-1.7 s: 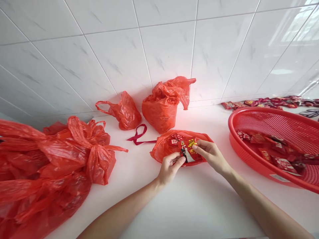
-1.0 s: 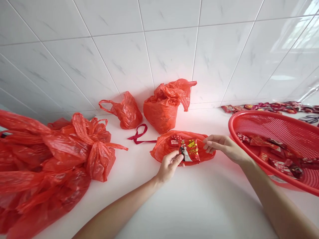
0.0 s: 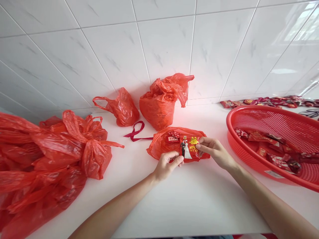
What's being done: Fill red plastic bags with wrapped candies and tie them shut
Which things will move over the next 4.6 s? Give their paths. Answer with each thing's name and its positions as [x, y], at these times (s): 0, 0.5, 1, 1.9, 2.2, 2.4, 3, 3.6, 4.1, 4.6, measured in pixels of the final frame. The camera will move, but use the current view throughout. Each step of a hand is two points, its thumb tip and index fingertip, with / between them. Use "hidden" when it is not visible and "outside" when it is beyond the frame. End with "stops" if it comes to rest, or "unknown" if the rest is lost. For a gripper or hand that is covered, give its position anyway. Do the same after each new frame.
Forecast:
right hand: [196, 146]/[198, 149] [196, 145]/[196, 148] [196, 142]/[194, 145] [198, 139]/[194, 144] [199, 139]/[196, 145] [199, 139]/[196, 145] [199, 139]/[196, 148] [198, 146]/[193, 145] [197, 148]/[191, 143] [191, 159]/[184, 150]

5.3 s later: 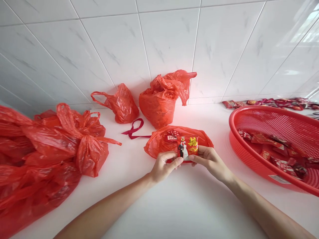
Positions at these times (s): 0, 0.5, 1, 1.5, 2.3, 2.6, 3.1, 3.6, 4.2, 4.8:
left hand: [184, 157]/[178, 168] [183, 156]/[179, 168] [183, 157]/[178, 168] [181, 157]/[177, 169] [183, 157]/[177, 169] [182, 156]/[178, 169] [183, 157]/[178, 168] [182, 158]/[178, 166] [181, 157]/[176, 166] [174, 151]/[172, 160]
right hand: [188, 156]/[184, 155] [188, 155]/[186, 154] [188, 155]/[186, 155] [188, 154]/[185, 155] [187, 154]/[184, 154] [189, 154]/[186, 154] [189, 155]/[190, 155] [190, 152]/[189, 152] [190, 153]/[187, 151] [188, 155]/[186, 159]

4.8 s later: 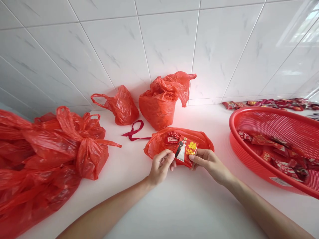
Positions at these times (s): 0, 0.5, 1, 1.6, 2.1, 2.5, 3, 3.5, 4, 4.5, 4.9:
red candy packet with bride and groom picture: [186, 151] [186, 149] [186, 150] [187, 149] [186, 151] [187, 151] [181, 154] [183, 150] [185, 151] [200, 135] [181, 151]
red plastic bag with candies: [178, 145] [178, 145] [178, 145] [178, 145] [178, 145] [178, 145] [178, 145] [178, 145] [178, 145] [178, 145] [179, 154]
left hand: [174, 153]/[173, 162] [174, 154]/[174, 162] [175, 153]/[171, 165] [176, 156]/[175, 163] [176, 154]/[171, 164] [179, 158]/[173, 170] [173, 147]/[171, 147] [173, 147]/[170, 148] [177, 150]/[173, 156] [183, 165]/[186, 165] [186, 178]/[194, 183]
right hand: [188, 158]/[187, 162] [188, 157]/[184, 159] [187, 158]/[184, 160] [189, 155]/[186, 157] [187, 158]/[184, 159] [191, 153]/[188, 156] [184, 163]/[183, 161] [189, 154]/[189, 160] [191, 153]/[189, 158] [208, 138]/[202, 139] [190, 152]/[189, 143]

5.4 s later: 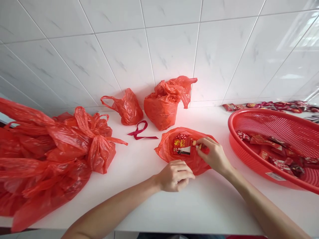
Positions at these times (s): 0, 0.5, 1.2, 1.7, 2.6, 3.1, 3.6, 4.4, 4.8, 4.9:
red plastic bag with candies: [185, 151] [191, 150] [182, 135] [177, 145] [187, 140] [181, 132] [175, 137] [180, 131] [177, 133] [177, 134]
left hand: [189, 175]/[194, 180] [172, 153]/[178, 151] [156, 105]/[157, 98] [158, 96]/[160, 93] [193, 99]/[188, 107] [165, 88]/[165, 81] [158, 112]/[150, 93] [163, 130]/[155, 139] [158, 107]/[152, 101] [161, 99]/[157, 96]
right hand: [198, 147]/[195, 145] [203, 143]/[197, 137] [209, 141]/[204, 129] [219, 115]/[216, 111] [193, 120]/[191, 102] [210, 103]/[203, 108] [197, 111]/[196, 114] [201, 109]/[201, 113] [198, 112]/[195, 113] [195, 115]/[193, 113]

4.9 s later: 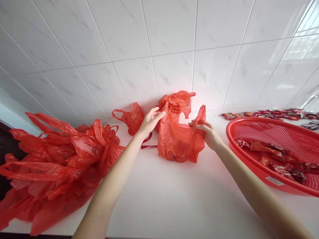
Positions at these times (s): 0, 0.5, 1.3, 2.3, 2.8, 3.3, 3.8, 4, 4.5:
red plastic bag with candies: [180, 141] [180, 139] [192, 153] [197, 152] [190, 153] [185, 154] [185, 149] [181, 150] [189, 152]
left hand: [165, 112]/[161, 109] [173, 104]/[170, 110] [180, 104]/[183, 109] [195, 133]/[185, 131] [191, 129]/[183, 135] [188, 123]/[180, 131] [173, 130]/[174, 128] [168, 132]/[169, 131] [194, 128]/[190, 131]
right hand: [195, 124]/[192, 123] [200, 117]/[194, 121] [203, 114]/[202, 125] [196, 136]/[200, 139] [199, 131]/[194, 128] [194, 129]/[186, 130] [206, 142]/[204, 145] [203, 149]/[203, 151] [192, 132]/[190, 117]

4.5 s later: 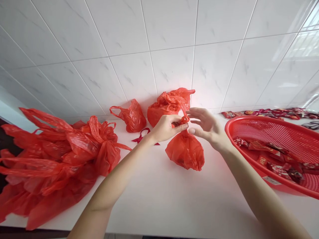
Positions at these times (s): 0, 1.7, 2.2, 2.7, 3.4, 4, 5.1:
red plastic bag with candies: [185, 151] hidden hidden [59, 139] stops
empty red plastic bag: hidden hidden hidden hidden [175, 95] [190, 119] [186, 145]
right hand: [188, 131]/[187, 115] [195, 154]/[190, 151] [196, 166]/[192, 166] [194, 170]/[190, 170] [192, 171]/[187, 172] [212, 138]/[199, 132] [205, 150]/[199, 141]

